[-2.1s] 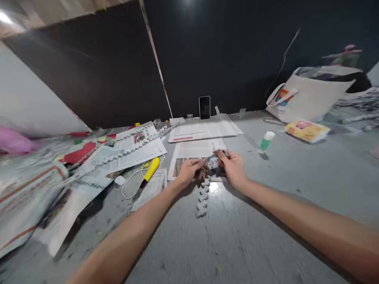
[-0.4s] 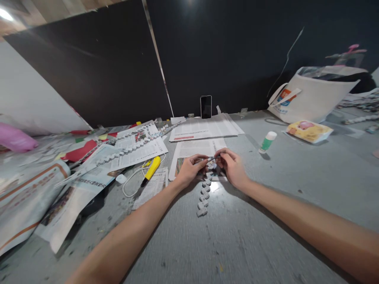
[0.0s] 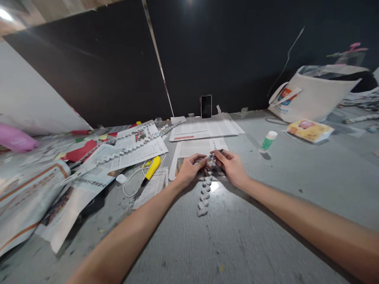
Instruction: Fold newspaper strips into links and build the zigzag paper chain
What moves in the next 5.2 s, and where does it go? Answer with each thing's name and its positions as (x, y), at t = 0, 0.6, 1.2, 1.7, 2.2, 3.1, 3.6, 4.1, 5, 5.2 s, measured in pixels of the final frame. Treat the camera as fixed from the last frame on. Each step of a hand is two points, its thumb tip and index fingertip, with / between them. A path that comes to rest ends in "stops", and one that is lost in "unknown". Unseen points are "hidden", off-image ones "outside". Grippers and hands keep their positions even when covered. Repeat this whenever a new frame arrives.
left hand: (209, 159)/(209, 159) (212, 162)/(213, 169) (214, 164)/(210, 171) (210, 160)/(205, 172) (212, 161)/(207, 174) (209, 160)/(207, 174) (211, 162)/(207, 173) (208, 159)/(207, 170) (207, 158)/(205, 161) (207, 158)/(205, 162)
right hand: (215, 151)/(212, 155) (211, 156)/(210, 163) (213, 153)/(209, 162) (224, 147)/(217, 152) (217, 151)/(215, 155) (215, 160)/(206, 152) (214, 154)/(207, 160) (211, 154)/(209, 159) (209, 156)/(208, 162) (208, 157)/(209, 160)

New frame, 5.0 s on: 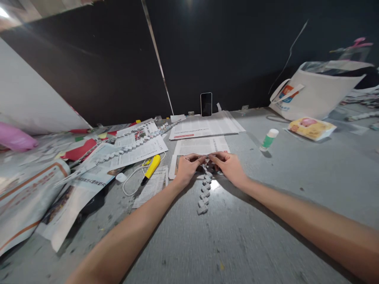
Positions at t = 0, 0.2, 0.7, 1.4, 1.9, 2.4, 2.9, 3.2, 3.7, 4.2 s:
left hand: (207, 156)/(205, 160) (207, 156)/(205, 160) (208, 157)/(204, 162) (201, 153)/(200, 159) (200, 152)/(199, 157) (201, 152)/(200, 157) (201, 152)/(200, 158) (201, 152)/(200, 157) (208, 157)/(205, 163) (206, 155)/(203, 162)
right hand: (209, 155)/(208, 160) (208, 156)/(209, 159) (208, 156)/(207, 159) (209, 154)/(210, 159) (209, 155)/(211, 158) (209, 156)/(215, 162) (210, 156)/(217, 163) (208, 157)/(212, 164) (207, 161)/(208, 168) (209, 157)/(212, 168)

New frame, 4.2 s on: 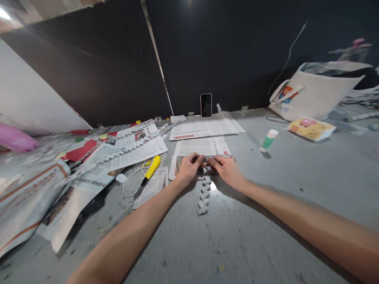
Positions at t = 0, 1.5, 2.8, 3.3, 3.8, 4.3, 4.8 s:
folded newspaper strip: (212, 157) (210, 157) (201, 154) (199, 153) (201, 153) (210, 153) (211, 161)
left hand: (206, 155)/(203, 162) (207, 156)/(203, 163) (205, 156)/(202, 165) (205, 156)/(202, 162) (207, 157)/(204, 166) (209, 158)/(209, 163) (211, 160)/(209, 169)
right hand: (209, 158)/(211, 169) (212, 154)/(213, 155) (207, 159)/(212, 165) (206, 159)/(209, 160) (206, 159)/(211, 169) (211, 155)/(208, 157) (214, 158)/(206, 150)

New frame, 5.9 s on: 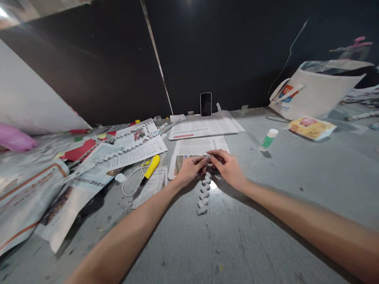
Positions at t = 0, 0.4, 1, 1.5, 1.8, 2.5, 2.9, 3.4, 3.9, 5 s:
folded newspaper strip: (208, 159) (210, 158) (208, 159) (205, 161) (204, 160) (202, 157) (201, 158) (201, 159) (203, 160) (207, 156)
left hand: (210, 158)/(209, 167) (211, 158)/(207, 169) (210, 159)/(211, 166) (210, 161)/(208, 165) (208, 159)/(209, 162) (205, 156)/(203, 156) (207, 160)/(204, 157) (206, 158)/(204, 157) (205, 165)/(206, 161) (204, 156)/(205, 161)
right hand: (211, 156)/(207, 155) (211, 155)/(212, 161) (210, 158)/(210, 161) (206, 160)/(206, 160) (207, 159)/(208, 159) (206, 161)/(204, 161) (206, 162)/(204, 160) (206, 161)/(205, 162) (204, 164)/(207, 172) (209, 158)/(207, 155)

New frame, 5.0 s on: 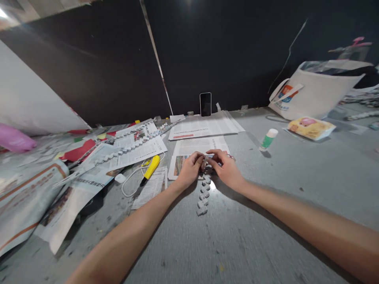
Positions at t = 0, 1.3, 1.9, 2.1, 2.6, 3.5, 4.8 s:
short zigzag paper chain: (204, 190) (196, 178) (202, 183) (202, 183) (202, 183) (201, 184) (205, 186)
left hand: (204, 156)/(205, 161) (204, 154)/(200, 157) (206, 156)/(204, 152) (206, 156)/(203, 152) (206, 156)/(203, 152) (206, 157)/(203, 153) (208, 159)/(204, 157)

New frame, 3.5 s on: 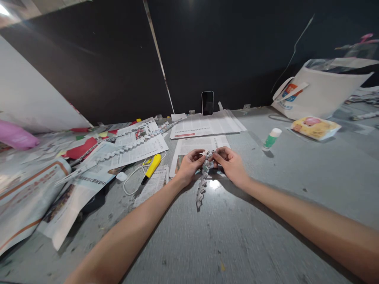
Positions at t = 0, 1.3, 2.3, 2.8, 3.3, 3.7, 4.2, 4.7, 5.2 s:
short zigzag paper chain: (203, 183) (207, 185) (208, 185) (208, 185) (212, 185) (212, 186) (206, 186) stops
left hand: (208, 156)/(205, 152) (210, 158)/(206, 156) (209, 158)/(206, 152) (209, 159)/(206, 155) (209, 159)/(206, 155) (209, 159)/(206, 155) (210, 161)/(207, 158) (214, 161)/(209, 159) (207, 157)/(204, 153)
right hand: (213, 152)/(215, 156) (213, 153)/(213, 159) (212, 157)/(211, 158) (215, 159)/(212, 161) (216, 157)/(214, 160) (215, 157)/(215, 161) (211, 157)/(214, 158) stops

